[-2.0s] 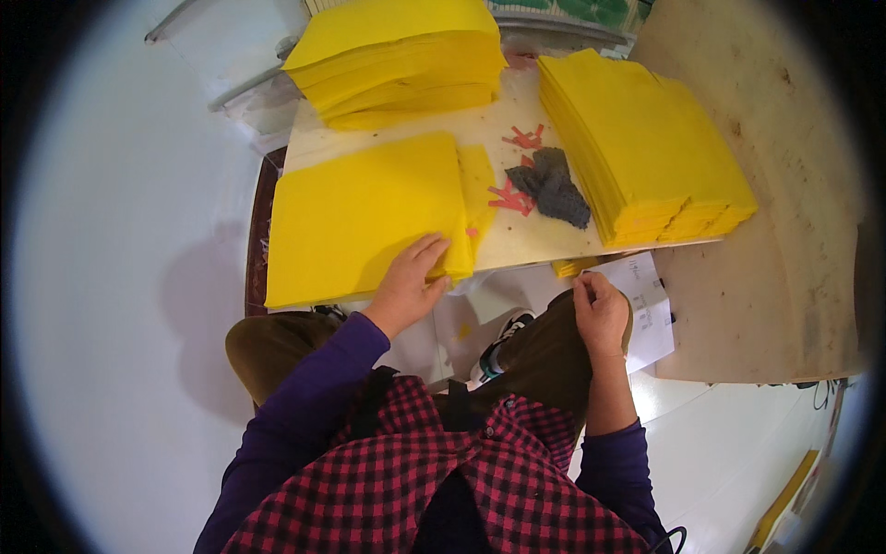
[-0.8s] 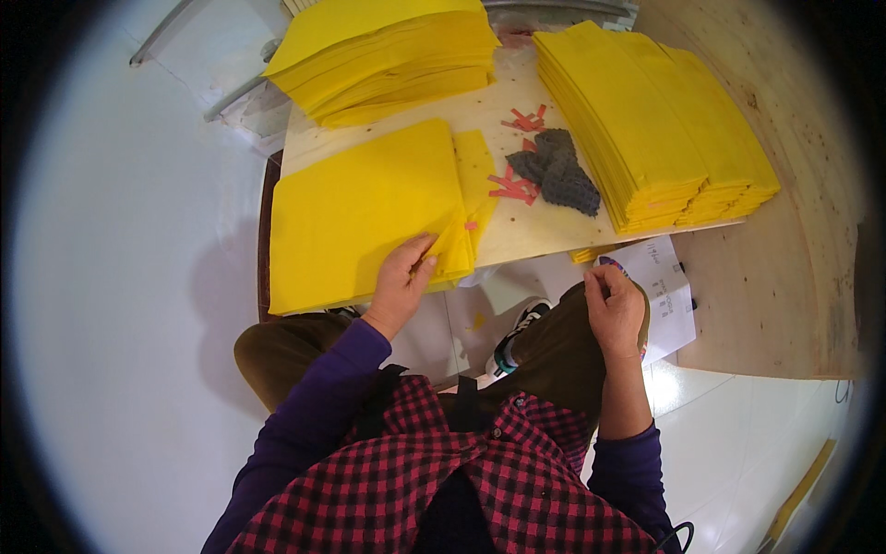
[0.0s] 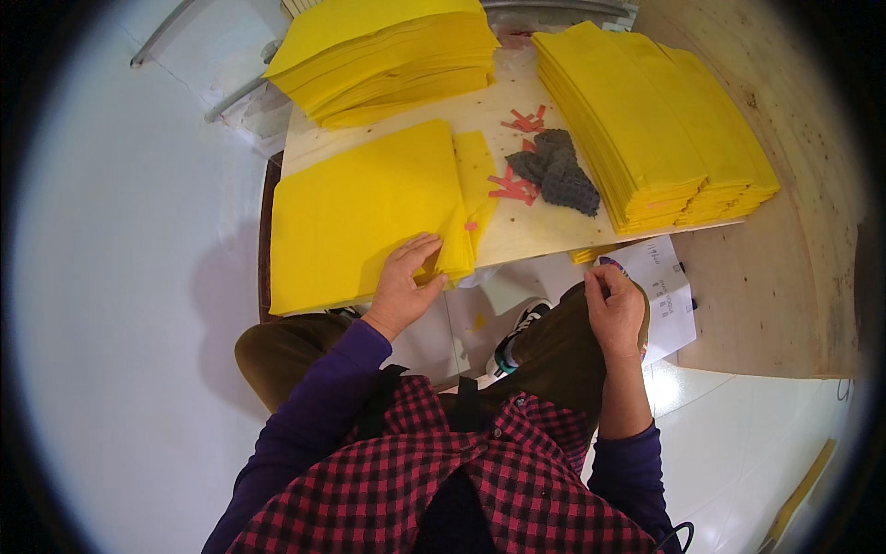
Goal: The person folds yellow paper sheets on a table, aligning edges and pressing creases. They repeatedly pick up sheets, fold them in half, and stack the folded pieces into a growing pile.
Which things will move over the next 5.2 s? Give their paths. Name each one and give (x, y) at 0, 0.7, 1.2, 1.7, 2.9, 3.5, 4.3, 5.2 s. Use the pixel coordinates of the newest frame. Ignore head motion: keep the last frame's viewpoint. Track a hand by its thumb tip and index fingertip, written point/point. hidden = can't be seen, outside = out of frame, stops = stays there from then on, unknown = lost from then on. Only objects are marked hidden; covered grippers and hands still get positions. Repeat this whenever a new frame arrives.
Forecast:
left hand: (440, 277)/(438, 242) (425, 263)/(433, 239) (428, 261)/(435, 241) stops
right hand: (589, 275)/(593, 278) (590, 276)/(594, 278) (576, 234)/(581, 229) (554, 176)/(564, 175) (472, 270)/(475, 247) stops

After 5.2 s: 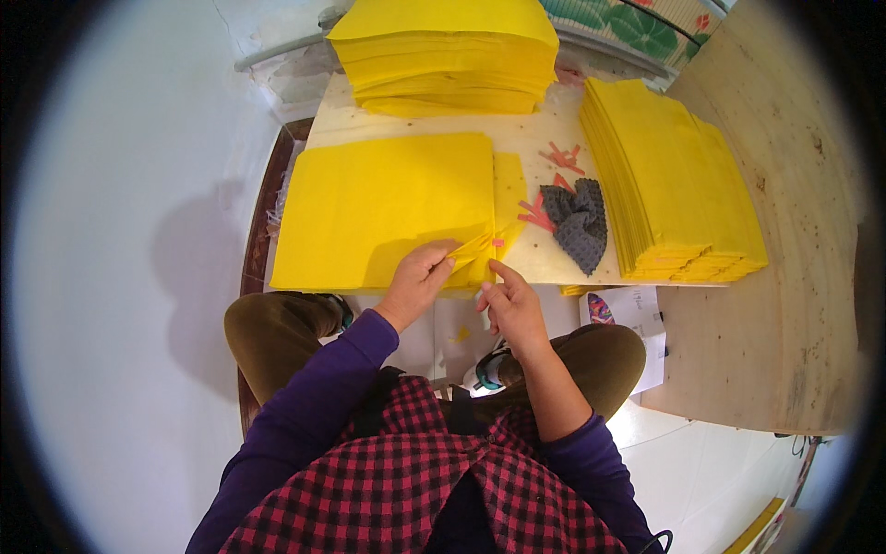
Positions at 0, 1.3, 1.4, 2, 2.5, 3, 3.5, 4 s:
left hand: (452, 262)/(456, 249) (446, 266)/(449, 246) (444, 264)/(447, 246) (446, 272)/(447, 243) (449, 283)/(456, 245) (440, 273)/(452, 253) (442, 268)/(451, 252) (444, 265)/(451, 252)
right hand: (483, 285)/(489, 265) (472, 283)/(476, 263) (468, 282)/(473, 262) (461, 271)/(460, 256) (463, 265)/(457, 277) (465, 267)/(461, 280) (475, 256)/(470, 253) (472, 249)/(472, 235)

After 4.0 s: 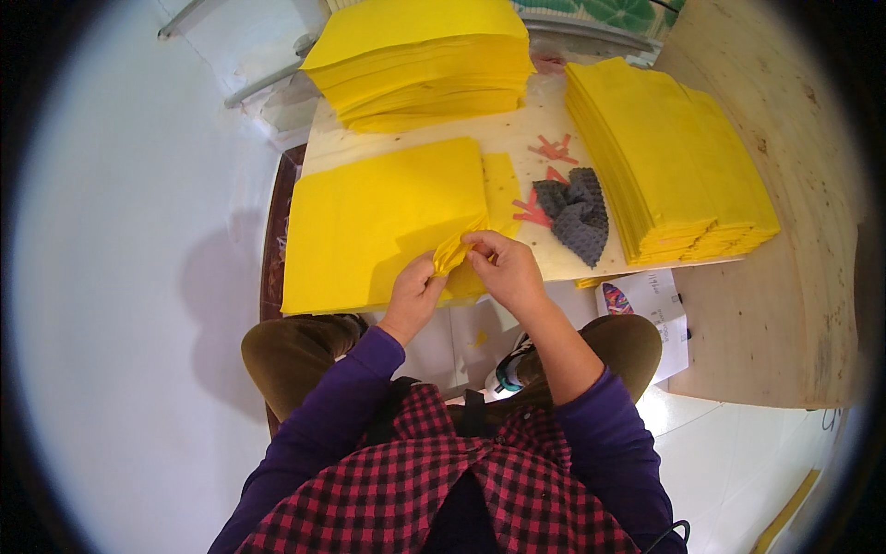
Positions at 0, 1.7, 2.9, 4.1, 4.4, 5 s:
right hand: (471, 255)/(469, 241) (467, 259)/(465, 254) (469, 259)/(467, 253) (470, 258)/(473, 264) (471, 255)/(472, 264) (479, 251)/(472, 248)

